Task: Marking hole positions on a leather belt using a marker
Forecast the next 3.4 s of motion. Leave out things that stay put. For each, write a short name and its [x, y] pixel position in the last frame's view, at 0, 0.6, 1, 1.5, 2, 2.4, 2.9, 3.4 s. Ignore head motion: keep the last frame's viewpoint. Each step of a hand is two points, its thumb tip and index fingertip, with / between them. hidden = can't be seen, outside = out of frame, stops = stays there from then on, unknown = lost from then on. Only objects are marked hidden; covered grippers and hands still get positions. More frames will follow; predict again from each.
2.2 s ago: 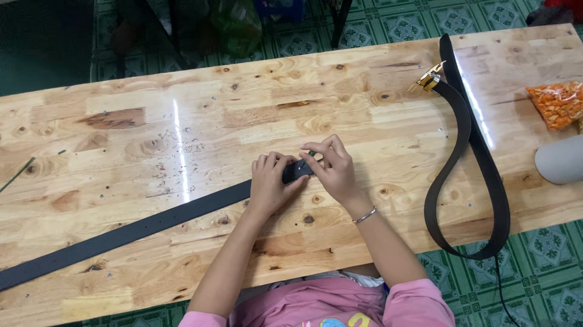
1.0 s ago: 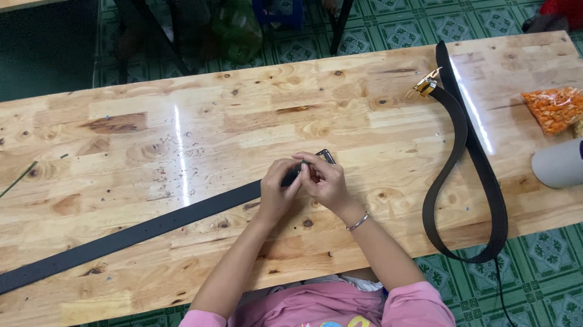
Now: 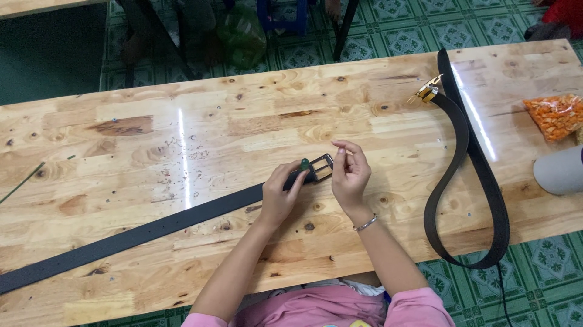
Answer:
left hand: [304, 171]/[304, 162] [307, 174]/[304, 162] [284, 171]/[273, 145] [261, 151]/[275, 153] [267, 156]/[268, 180] [261, 156]/[271, 172] [309, 186]/[301, 167] [308, 186]/[298, 171]
right hand: [342, 150]/[334, 143] [311, 167]/[297, 149] [305, 165]/[301, 155] [309, 160]/[308, 150] [306, 163]/[305, 151] [307, 161]/[305, 150] [304, 165]/[299, 148] [303, 164]/[300, 148]

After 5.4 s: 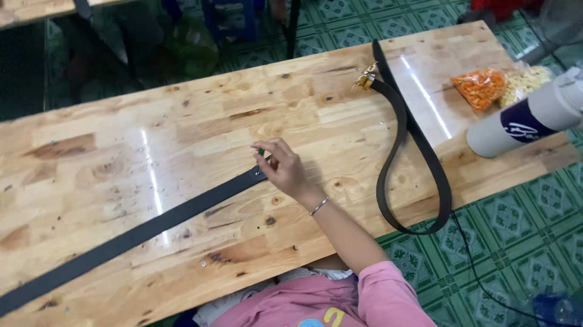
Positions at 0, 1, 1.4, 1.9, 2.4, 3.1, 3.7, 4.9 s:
right hand: [256, 157]/[253, 145] [253, 159]/[247, 148] [255, 156]/[249, 143] [252, 158]/[245, 147] [250, 157]/[246, 147] [251, 156]/[240, 143] [254, 157]/[249, 142] [252, 157]/[246, 146]

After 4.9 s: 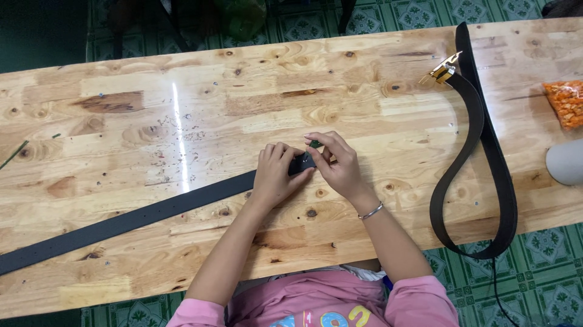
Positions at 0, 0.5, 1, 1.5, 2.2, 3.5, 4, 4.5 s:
left hand: [308, 173]/[301, 155] [308, 173]/[302, 155] [308, 173]/[302, 155] [267, 151]/[271, 133] [261, 146]/[271, 137] [277, 151]/[282, 128] [326, 153]/[321, 145] [308, 159]/[299, 135]
right hand: [310, 148]/[307, 135] [309, 147]/[308, 135] [310, 148]/[309, 133] [308, 150]/[307, 137] [313, 146]/[311, 131] [305, 150]/[309, 141] [302, 152]/[313, 151] [311, 152]/[324, 131]

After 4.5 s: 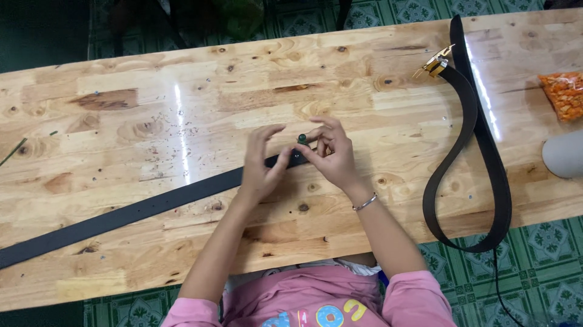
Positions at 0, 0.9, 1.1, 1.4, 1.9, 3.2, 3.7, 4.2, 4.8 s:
left hand: [294, 152]/[285, 129] [297, 167]/[284, 149] [297, 167]/[284, 149] [297, 166]/[283, 149] [297, 166]/[284, 149] [297, 167]/[285, 149] [298, 163]/[294, 153] stops
right hand: [299, 146]/[311, 124] [301, 135]/[302, 124] [298, 140]/[303, 129] [302, 137]/[304, 126] [300, 137]/[306, 127] [306, 134]/[304, 124] [296, 145]/[298, 134] [298, 141]/[300, 130] [297, 145]/[299, 135]

